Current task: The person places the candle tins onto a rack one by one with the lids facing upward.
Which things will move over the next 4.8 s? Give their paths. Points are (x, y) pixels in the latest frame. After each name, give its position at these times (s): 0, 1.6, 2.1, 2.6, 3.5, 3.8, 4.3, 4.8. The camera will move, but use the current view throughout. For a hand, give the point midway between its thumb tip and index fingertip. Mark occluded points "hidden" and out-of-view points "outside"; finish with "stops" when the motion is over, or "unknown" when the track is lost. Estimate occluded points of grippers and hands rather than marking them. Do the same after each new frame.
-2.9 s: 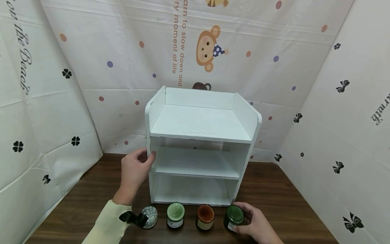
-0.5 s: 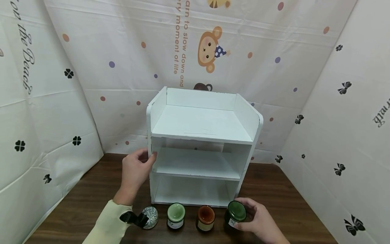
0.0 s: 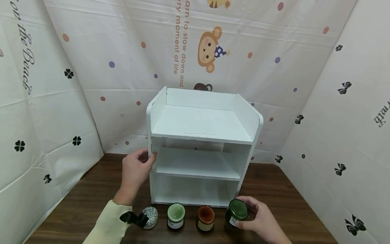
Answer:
dark green candle jar with black lid: (236, 213) (233, 211) (232, 210) stops

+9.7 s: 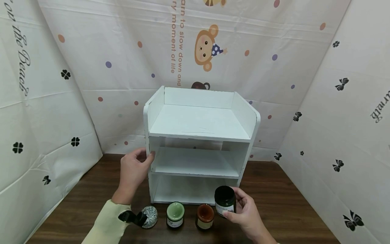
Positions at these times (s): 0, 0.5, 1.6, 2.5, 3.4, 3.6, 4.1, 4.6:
dark green candle jar with black lid: (225, 201) (225, 200) (223, 201) (221, 201) (217, 199) (216, 198) (213, 195) (210, 192)
right hand: (225, 203) (225, 202) (224, 202) (222, 203) (218, 200) (217, 199) (214, 197) (211, 194)

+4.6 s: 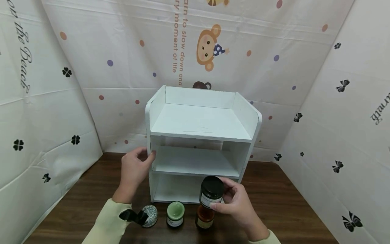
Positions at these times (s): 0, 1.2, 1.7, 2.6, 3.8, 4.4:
dark green candle jar with black lid: (211, 192) (203, 182) (201, 180) (198, 175) (189, 170) (186, 167)
right hand: (212, 193) (203, 183) (201, 181) (197, 176) (189, 171) (185, 168)

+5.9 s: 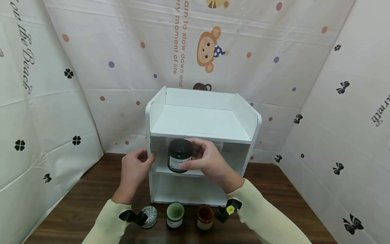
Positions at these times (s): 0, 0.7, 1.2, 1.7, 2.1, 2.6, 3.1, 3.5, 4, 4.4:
dark green candle jar with black lid: (180, 156) (176, 152) (174, 147) (171, 143) (170, 138) (169, 132) (169, 128) (170, 122) (171, 117) (170, 115)
right hand: (179, 156) (175, 152) (172, 147) (170, 143) (169, 138) (168, 132) (168, 126) (169, 120) (171, 116) (170, 113)

